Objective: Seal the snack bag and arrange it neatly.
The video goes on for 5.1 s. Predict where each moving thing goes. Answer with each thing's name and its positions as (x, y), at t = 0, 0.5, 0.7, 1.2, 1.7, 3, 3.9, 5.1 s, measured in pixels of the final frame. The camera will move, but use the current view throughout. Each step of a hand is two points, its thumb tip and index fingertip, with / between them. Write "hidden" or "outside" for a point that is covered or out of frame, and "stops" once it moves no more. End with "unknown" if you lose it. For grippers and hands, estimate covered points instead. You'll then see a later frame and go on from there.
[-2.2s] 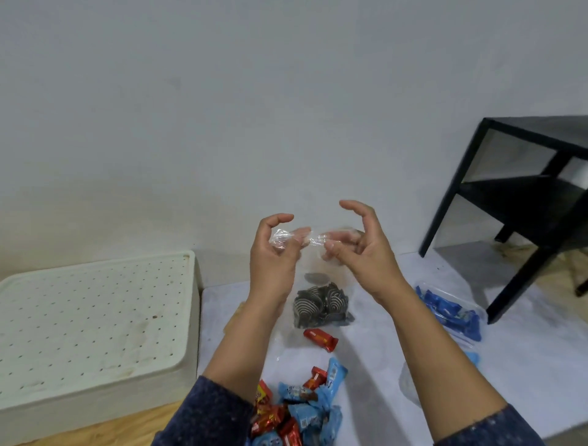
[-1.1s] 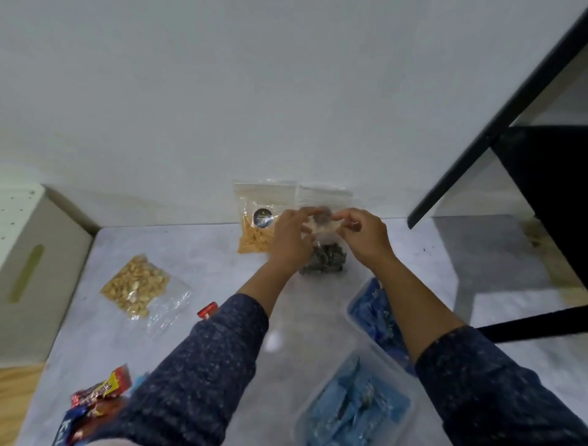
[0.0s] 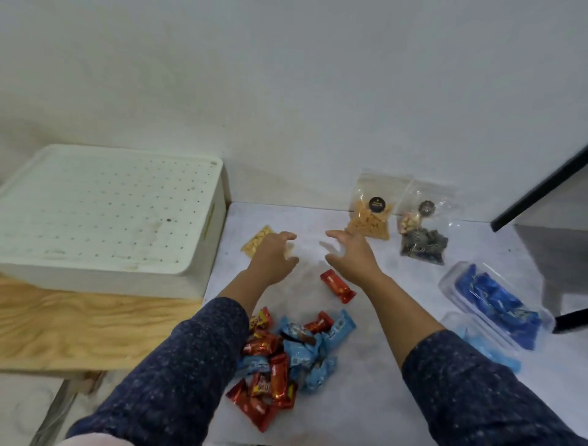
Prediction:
clear bag of peanuts: (260, 243) (260, 243) (273, 247) (279, 246) (284, 221) (351, 216) (352, 232) (349, 247)
left hand: (298, 257)/(293, 235) (284, 293)/(277, 264) (285, 288)/(278, 263) (269, 244)/(269, 242) (261, 174)/(265, 174) (320, 154)/(331, 154) (331, 164)/(338, 168) (341, 160)/(334, 169)
right hand: (326, 254)/(326, 231) (297, 276)/(290, 257) (295, 275)/(290, 256) (292, 244)/(290, 237) (321, 183)/(322, 183) (394, 148)/(398, 152) (371, 162)/(378, 168) (351, 180)/(357, 180)

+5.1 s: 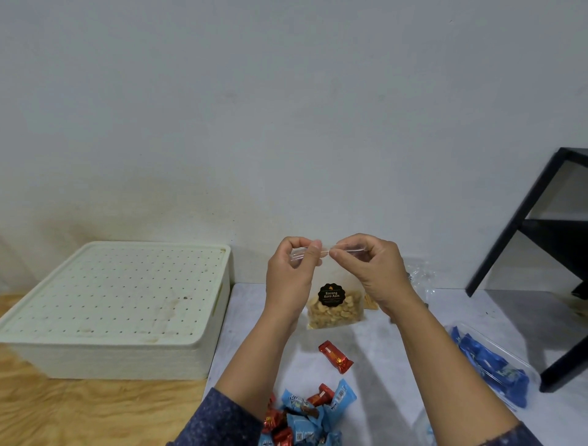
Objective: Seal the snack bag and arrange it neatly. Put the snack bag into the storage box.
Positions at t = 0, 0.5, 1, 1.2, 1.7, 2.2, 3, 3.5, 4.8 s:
clear bag of peanuts: (333, 297) (317, 305) (321, 314) (349, 311) (370, 302) (364, 302) (360, 305) stops
white perforated box lid: (121, 291) (121, 291) (121, 291) (121, 291) (121, 291) (121, 291) (121, 291) (121, 291) (80, 264)
left hand: (320, 238)/(317, 244) (312, 254)/(307, 246) (314, 272)/(319, 276) (345, 281)/(353, 281) (360, 292)/(370, 275) (354, 289)/(361, 277) (256, 307)/(232, 298) (166, 332)/(129, 329) (71, 322)/(17, 316)
right hand: (329, 251)/(332, 250) (322, 256)/(317, 254) (333, 298)/(322, 288) (361, 295)/(354, 287) (380, 287)/(374, 280) (382, 285)/(369, 279) (326, 305)/(335, 287) (218, 306)/(222, 280) (115, 293)/(148, 249)

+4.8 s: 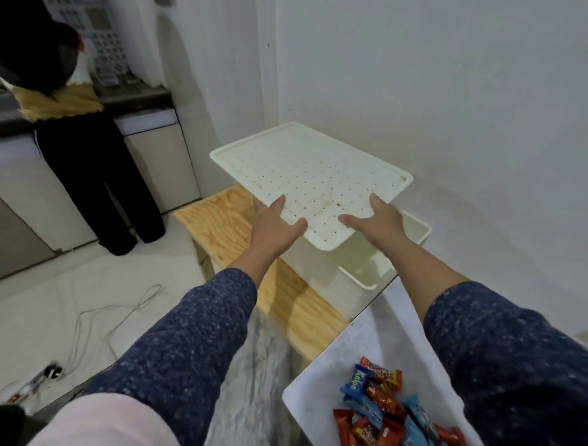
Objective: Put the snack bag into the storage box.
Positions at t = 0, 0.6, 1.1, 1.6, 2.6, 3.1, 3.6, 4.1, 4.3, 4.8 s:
clear bag of peanuts: (575, 405) (575, 405) (575, 405) (575, 405) (575, 405) (575, 405) (575, 405) (575, 405) (575, 405) outside
white perforated box lid: (311, 179) (210, 170) (223, 204) (234, 214) (230, 211) stops
left hand: (306, 218)/(281, 195) (168, 199)/(153, 181) (196, 211)/(185, 204) (211, 226)/(204, 219) (246, 190)/(254, 179) (397, 328)/(397, 299) (536, 398)/(517, 367) outside/(587, 376) outside outside
right hand: (339, 214)/(373, 193) (191, 193)/(233, 175) (214, 207)/(241, 203) (237, 226)/(251, 221) (269, 216)/(294, 219) (458, 421)/(477, 438) outside outside outside outside

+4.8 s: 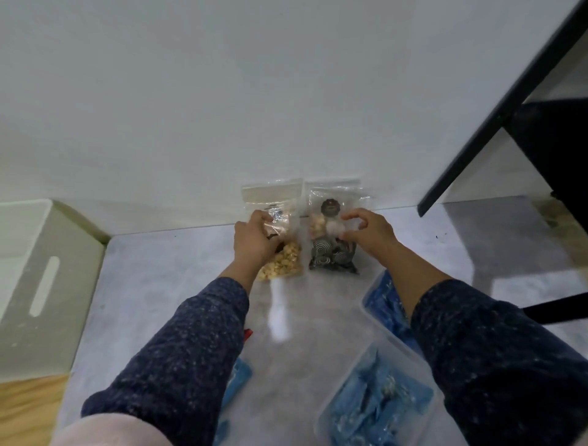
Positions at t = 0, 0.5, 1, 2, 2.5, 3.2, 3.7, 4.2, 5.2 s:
clear bag of dark striped snacks: (333, 246) (319, 249) (141, 261) outside (49, 260) stops
clear bag of peanuts: (281, 253) (249, 258) (29, 282) outside outside (0, 269) stops
clear bag of orange stick snacks: (273, 206) (273, 206) (273, 206) (273, 206) (273, 206) (273, 206) (273, 206) (273, 206) (276, 245)
clear bag of pastel round snacks: (326, 210) (326, 210) (326, 210) (326, 210) (326, 210) (326, 210) (326, 210) (326, 210) (318, 234)
left hand: (284, 234)/(270, 221) (248, 239)/(253, 226) (18, 247)/(5, 234) outside outside outside (27, 273)/(27, 244) (189, 265)/(185, 240) (280, 236)/(271, 215)
right hand: (341, 235)/(341, 219) (323, 235)/(312, 217) (123, 252)/(109, 244) outside (45, 250)/(13, 246) outside/(7, 197) (118, 276)/(152, 246) (267, 280)/(286, 265) (319, 231)/(315, 217)

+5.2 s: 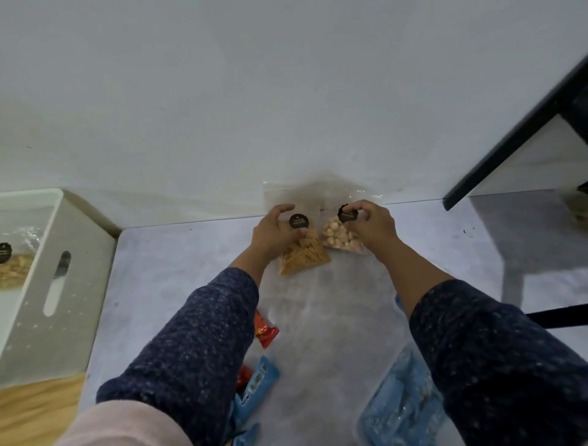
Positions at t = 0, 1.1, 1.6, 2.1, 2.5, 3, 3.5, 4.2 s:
clear bag of orange stick snacks: (300, 239) outside outside outside outside stops
clear bag of pastel round snacks: (345, 228) outside outside (48, 279) stops
left hand: (306, 231)/(295, 208) outside outside outside outside outside outside/(3, 298) (70, 376)/(74, 333)
right hand: (346, 225)/(342, 210) outside outside (57, 279)/(20, 269) (17, 256)/(30, 216) outside (64, 324)/(94, 288) (132, 391)/(165, 337)

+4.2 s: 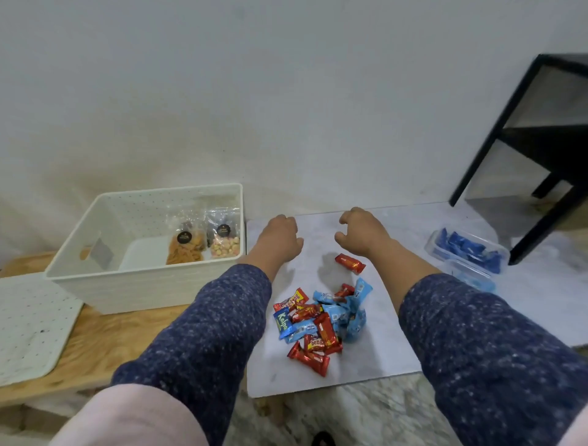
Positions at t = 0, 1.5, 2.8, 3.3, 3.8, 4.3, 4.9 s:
clear tub of dark blue packets: (468, 251) (445, 247) (449, 283) (345, 192) (135, 201) (129, 234) (143, 239)
clear tub of light blue packets: (471, 277) (471, 277) (458, 311) (348, 234) (125, 247) (125, 263) (141, 268)
left hand: (301, 234)/(291, 224) (454, 232)/(448, 222) (459, 278)/(455, 258) (345, 194)/(339, 167) (123, 204)/(121, 175) (118, 233)/(117, 217) (133, 235)/(131, 222)
right hand: (339, 230)/(342, 217) (464, 240)/(470, 220) (463, 287)/(479, 258) (351, 204)/(365, 161) (114, 215)/(145, 168) (115, 239)/(139, 210) (132, 242)/(152, 215)

